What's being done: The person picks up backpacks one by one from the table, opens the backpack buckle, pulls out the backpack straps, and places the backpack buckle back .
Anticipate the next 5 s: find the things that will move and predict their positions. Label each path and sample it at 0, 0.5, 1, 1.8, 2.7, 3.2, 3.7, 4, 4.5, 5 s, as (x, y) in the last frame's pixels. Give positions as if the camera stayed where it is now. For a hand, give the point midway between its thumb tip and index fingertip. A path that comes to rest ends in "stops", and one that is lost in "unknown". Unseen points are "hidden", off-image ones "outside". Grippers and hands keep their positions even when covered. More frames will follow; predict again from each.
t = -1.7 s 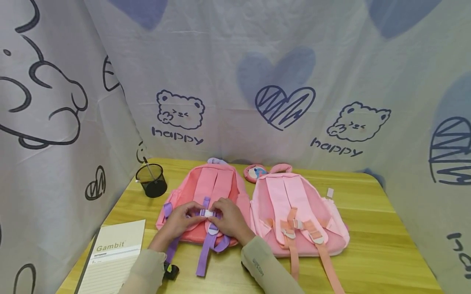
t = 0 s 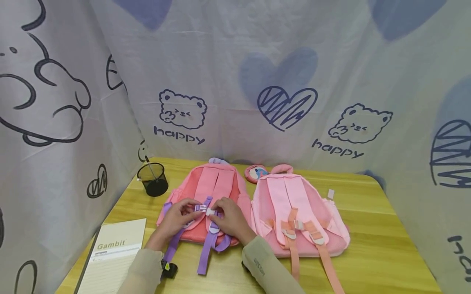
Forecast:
right hand: (210, 210) (209, 210) (209, 199) (202, 202) stops

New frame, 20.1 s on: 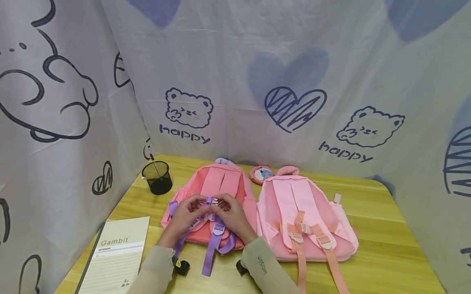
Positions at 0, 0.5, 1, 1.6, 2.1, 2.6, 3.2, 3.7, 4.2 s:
right hand: (211, 199) (211, 199) (211, 200) (211, 200) (212, 199) (213, 199) (212, 199) (215, 198) (219, 193)

